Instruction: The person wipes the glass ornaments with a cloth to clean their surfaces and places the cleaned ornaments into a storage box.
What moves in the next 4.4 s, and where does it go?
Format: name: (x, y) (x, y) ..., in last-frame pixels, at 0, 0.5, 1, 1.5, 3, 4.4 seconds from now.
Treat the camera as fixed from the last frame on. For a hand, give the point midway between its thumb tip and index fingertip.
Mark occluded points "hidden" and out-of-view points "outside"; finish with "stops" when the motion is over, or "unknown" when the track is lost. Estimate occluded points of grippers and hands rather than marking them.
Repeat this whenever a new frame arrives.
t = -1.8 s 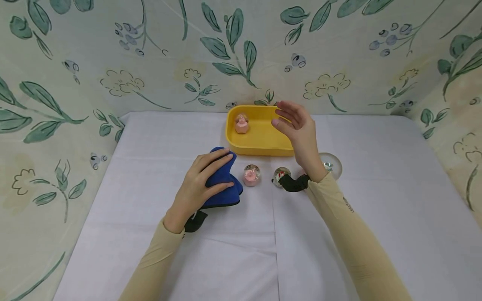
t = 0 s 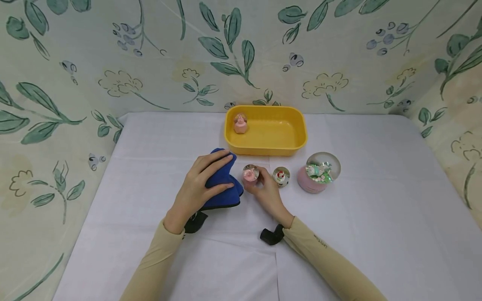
blue cleaning cloth: (221, 181) (221, 180) (222, 179) (223, 178) (248, 167) (252, 165)
small snow globe with pink faceted base: (251, 176) (250, 176) (261, 163) (277, 153) (271, 164) (277, 162)
left hand: (235, 173) (235, 173) (234, 172) (235, 170) (267, 152) (270, 162)
right hand: (252, 176) (251, 178) (264, 163) (281, 155) (274, 164) (279, 161)

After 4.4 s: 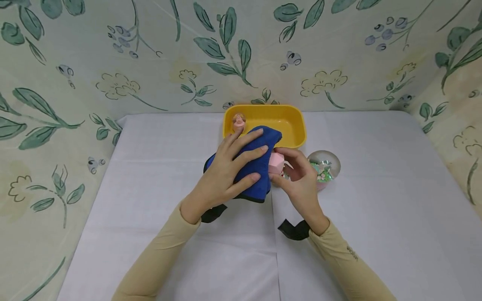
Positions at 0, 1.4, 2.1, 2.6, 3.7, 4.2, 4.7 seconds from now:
blue cleaning cloth: (249, 166) (253, 175) (255, 179) (254, 177) (253, 176) (255, 177) (253, 175)
small snow globe with pink faceted base: (273, 163) (272, 174) (272, 181) (272, 177) (271, 175) (274, 178) (270, 176)
left hand: (267, 163) (269, 178) (268, 178) (267, 179) (265, 177) (269, 180) (265, 177)
right hand: (277, 161) (277, 176) (280, 184) (278, 179) stops

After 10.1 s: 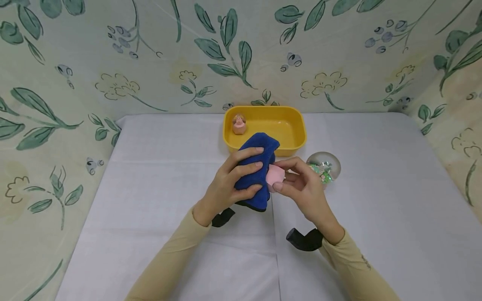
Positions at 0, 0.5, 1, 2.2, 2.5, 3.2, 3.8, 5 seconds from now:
blue cleaning cloth: (255, 175) (252, 174) (245, 170) (253, 173) (255, 171) (258, 178) (259, 180) (253, 177)
small snow globe with pink faceted base: (273, 176) (274, 178) (274, 174) (283, 170) (279, 172) (277, 179) (279, 178) (275, 175)
left hand: (265, 178) (261, 176) (253, 170) (261, 173) (263, 173) (269, 178) (269, 182) (264, 174)
right hand: (278, 175) (279, 176) (285, 178) (289, 169) (281, 175) (282, 181) (282, 174) (280, 175)

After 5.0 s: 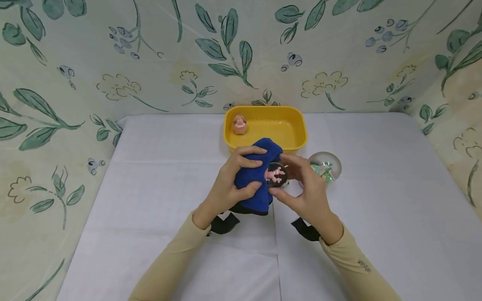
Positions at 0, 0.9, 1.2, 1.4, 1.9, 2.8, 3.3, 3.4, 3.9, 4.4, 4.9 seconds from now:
left hand: (264, 174) (268, 179) (267, 179) (272, 185) (267, 181) (270, 181) (274, 186) (276, 187) (267, 178) (273, 185) (265, 178)

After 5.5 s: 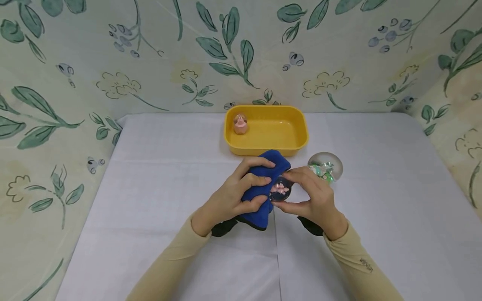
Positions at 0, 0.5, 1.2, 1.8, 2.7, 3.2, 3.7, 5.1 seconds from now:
blue cleaning cloth: (261, 190) (268, 190) (256, 184) (238, 179) (234, 179) (235, 181) (236, 182) (239, 184)
small snow globe with pink faceted base: (279, 189) (286, 185) (279, 177) (280, 170) (276, 133) (272, 118) (262, 113) (258, 122)
left hand: (272, 191) (278, 195) (269, 188) (253, 182) (248, 180) (250, 181) (251, 182) (255, 184)
right hand: (284, 191) (289, 187) (280, 176) (285, 164) (281, 124) (278, 109) (267, 104) (262, 114)

